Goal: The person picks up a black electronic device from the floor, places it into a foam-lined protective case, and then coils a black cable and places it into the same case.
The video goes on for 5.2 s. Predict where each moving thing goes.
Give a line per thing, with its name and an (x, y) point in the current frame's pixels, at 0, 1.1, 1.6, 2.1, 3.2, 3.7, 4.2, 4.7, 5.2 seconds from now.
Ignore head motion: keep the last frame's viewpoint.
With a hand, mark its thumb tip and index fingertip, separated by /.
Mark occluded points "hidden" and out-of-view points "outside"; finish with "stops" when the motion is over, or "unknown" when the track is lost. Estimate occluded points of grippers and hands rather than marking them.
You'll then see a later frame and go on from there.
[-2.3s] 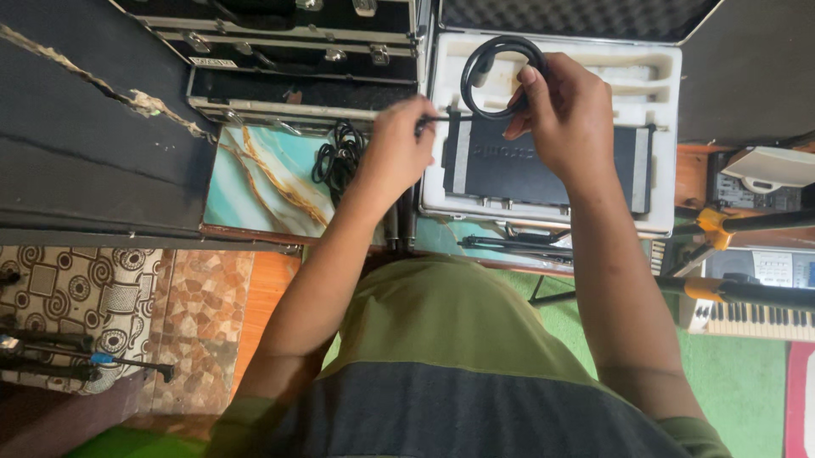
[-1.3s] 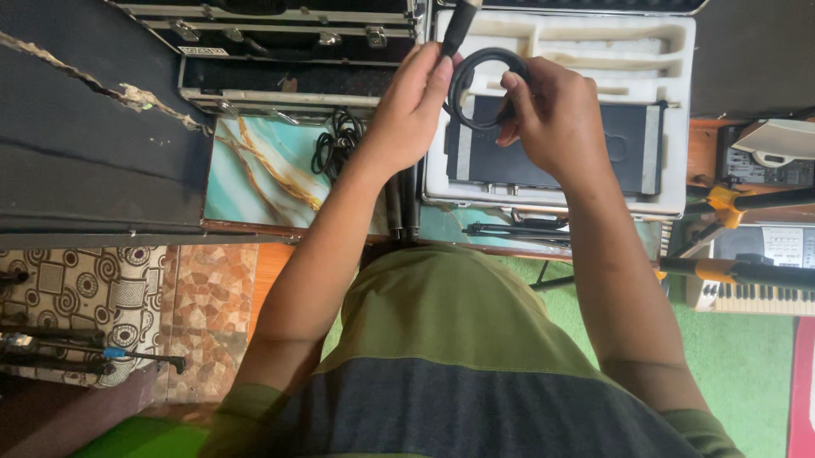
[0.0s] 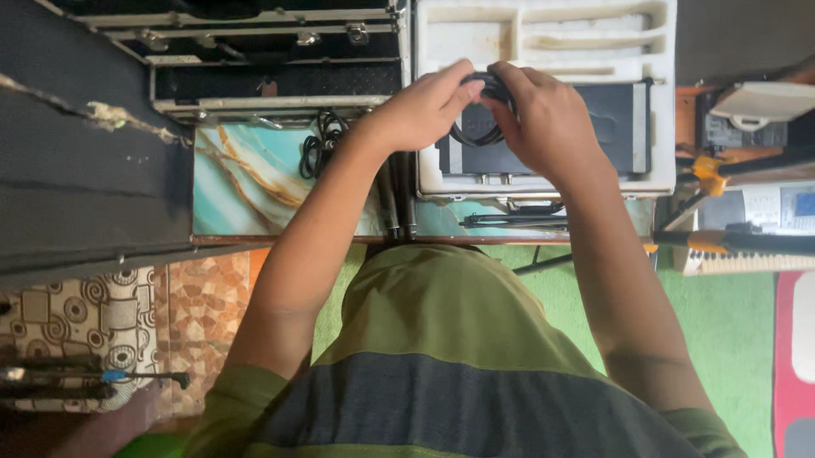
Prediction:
short coiled black cable: (481, 107) (474, 15) (457, 16) (452, 29) (455, 32) (459, 26) (463, 16) stops
left hand: (476, 87)/(468, 86) (462, 32)/(450, 40) (446, 37)/(437, 35) (435, 39)/(430, 26) (433, 48)/(430, 46) (438, 44)/(433, 37) (438, 46)/(444, 34) (471, 46)/(452, 43) (471, 56)/(448, 32)
right hand: (483, 103)/(494, 64) (482, 16)/outside (464, 25)/(459, 1) (462, 34)/(456, 22) (463, 49)/(468, 42) (468, 43)/(475, 28) (465, 43)/(477, 31) (469, 39)/(471, 27) (476, 36)/(476, 30)

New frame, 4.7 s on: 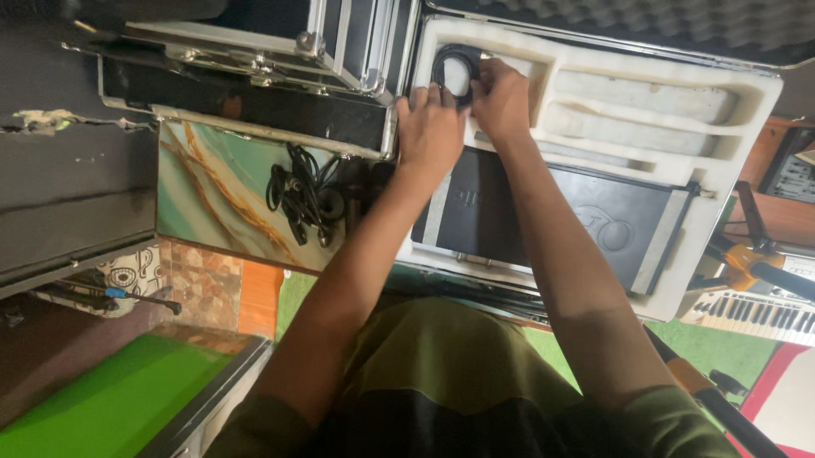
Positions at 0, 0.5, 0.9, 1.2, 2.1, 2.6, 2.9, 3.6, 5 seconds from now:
short coiled black cable: (457, 73) (458, 73) (453, 85) (453, 85) (450, 83) (467, 84) (507, 112) (528, 344) (387, 409)
left hand: (467, 109)/(446, 95) (463, 125)/(440, 87) (459, 133)/(442, 96) (451, 130)/(437, 89) (455, 113)/(436, 73) (455, 98)/(443, 61) (484, 109)/(488, 87) (500, 303)/(526, 285) (378, 398)/(347, 362)
right hand: (477, 80)/(482, 66) (484, 83)/(486, 75) (492, 98)/(496, 77) (484, 102)/(483, 77) (467, 77)/(470, 66) (485, 82)/(487, 76) (534, 111)/(524, 99) (614, 375)/(606, 323) (429, 433)/(410, 398)

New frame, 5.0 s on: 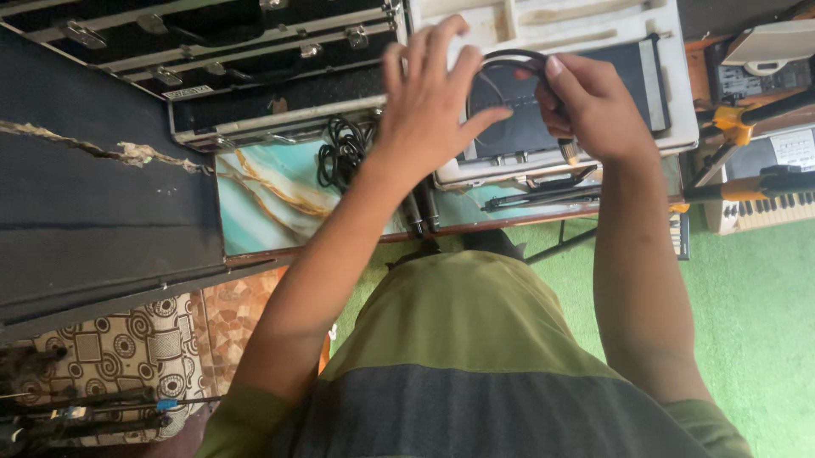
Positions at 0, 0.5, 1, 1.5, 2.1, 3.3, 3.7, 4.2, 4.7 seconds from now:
short coiled black cable: (512, 74) (531, 70) (565, 24) (564, 13) (553, 22) (542, 31) (541, 36) (548, 39) (515, 64)
left hand: (498, 107)/(467, 55) (515, 75)/(520, 54) (526, 24)/(533, 18) outside/(536, 1) outside/(533, 6) (535, 22)/(533, 29) (510, 9)/(518, 15) (546, 31)/(534, 26) (474, 30)/(452, 30)
right hand: (553, 63)/(524, 81) (565, 66)/(553, 101) (606, 46)/(593, 60) (602, 15)/(575, 22) (551, 64)/(557, 65) (543, 87)/(547, 95) (547, 78)/(546, 97) (543, 108)/(535, 99) (549, 62)/(537, 54)

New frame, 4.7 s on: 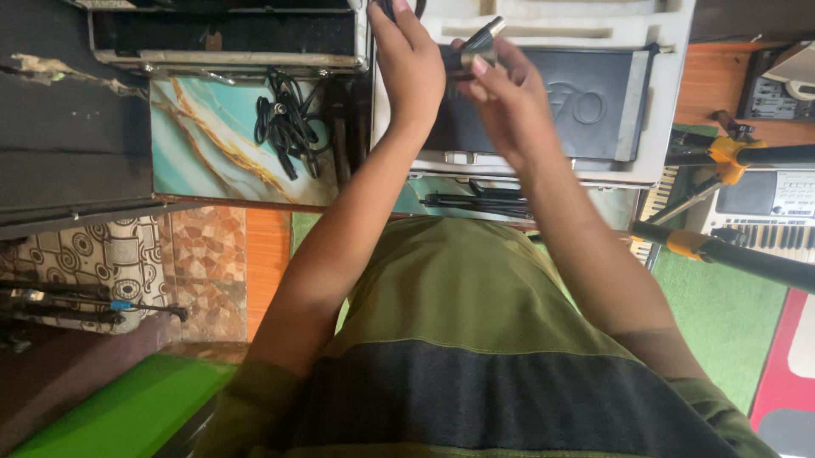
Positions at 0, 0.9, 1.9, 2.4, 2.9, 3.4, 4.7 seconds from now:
short coiled black cable: (448, 53) (469, 16) outside outside outside outside outside
left hand: (402, 1)/outside (454, 7)/(460, 27) outside outside outside outside outside
right hand: (480, 63)/(478, 44) (489, 13)/outside outside outside outside outside outside

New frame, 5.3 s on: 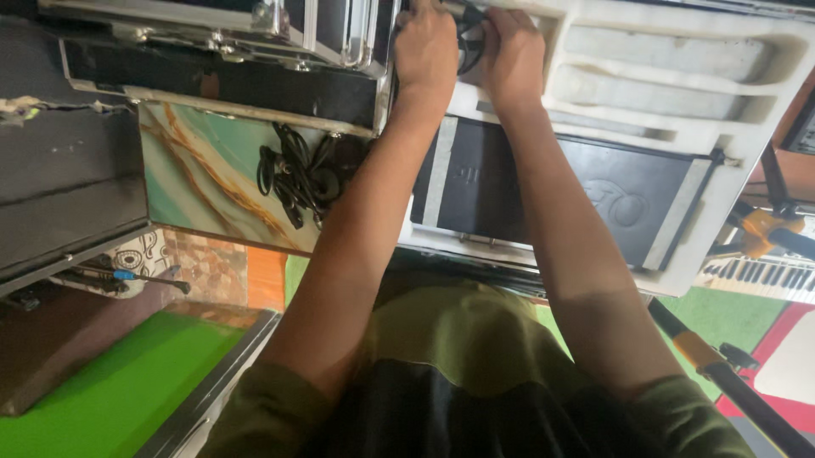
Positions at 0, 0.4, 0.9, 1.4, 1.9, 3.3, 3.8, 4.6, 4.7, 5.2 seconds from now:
short coiled black cable: (469, 36) (469, 23) (464, 18) outside stops
coiled black cable with metal plugs: (276, 176) (276, 176) (276, 176) (276, 176) (276, 176) (276, 176) (276, 176) (276, 176) (276, 176) (218, 155)
left hand: (430, 21)/(428, 17) (446, 31)/(424, 16) (451, 64)/(453, 34) (473, 86)/(469, 51) (476, 250)/(483, 192) outside outside outside outside (168, 170)/(159, 156)
right hand: (490, 21)/(486, 10) (491, 14)/outside (502, 33)/(508, 1) (491, 63)/(491, 37) (569, 230)/(579, 192) outside outside outside (59, 298)/(75, 260) (128, 198)/(139, 176)

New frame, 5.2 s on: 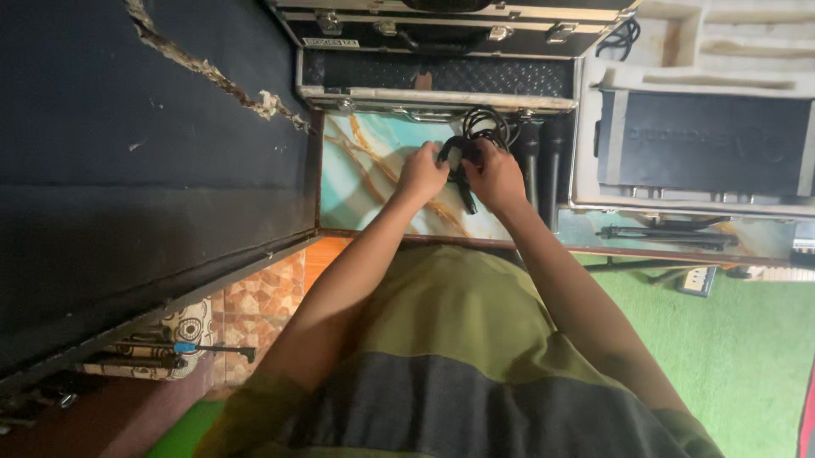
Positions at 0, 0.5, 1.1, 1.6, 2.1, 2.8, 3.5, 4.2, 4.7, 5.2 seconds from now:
coiled black cable with metal plugs: (457, 160) (460, 159) (505, 151) (571, 149) (619, 161) (633, 131) (705, 137) (791, 57) (736, 16) (724, 23)
left hand: (446, 161)/(436, 151) (456, 151)/(441, 148) (491, 144)/(478, 128) (565, 135)/(577, 108) (642, 86)/(652, 104) (651, 103)/(660, 73) (748, 107)/(765, 84) (772, 51)/(762, 52) (726, 6)/(718, 0) (717, 14)/(707, 9)
right hand: (466, 162)/(478, 144) (472, 149)/(477, 141) (536, 150)/(539, 136) (594, 159)/(592, 142) (616, 178)/(627, 135) (630, 151)/(646, 166) (705, 159)/(699, 162) (814, 69)/(791, 78) (748, 21)/(729, 37) (722, 33)/(720, 54)

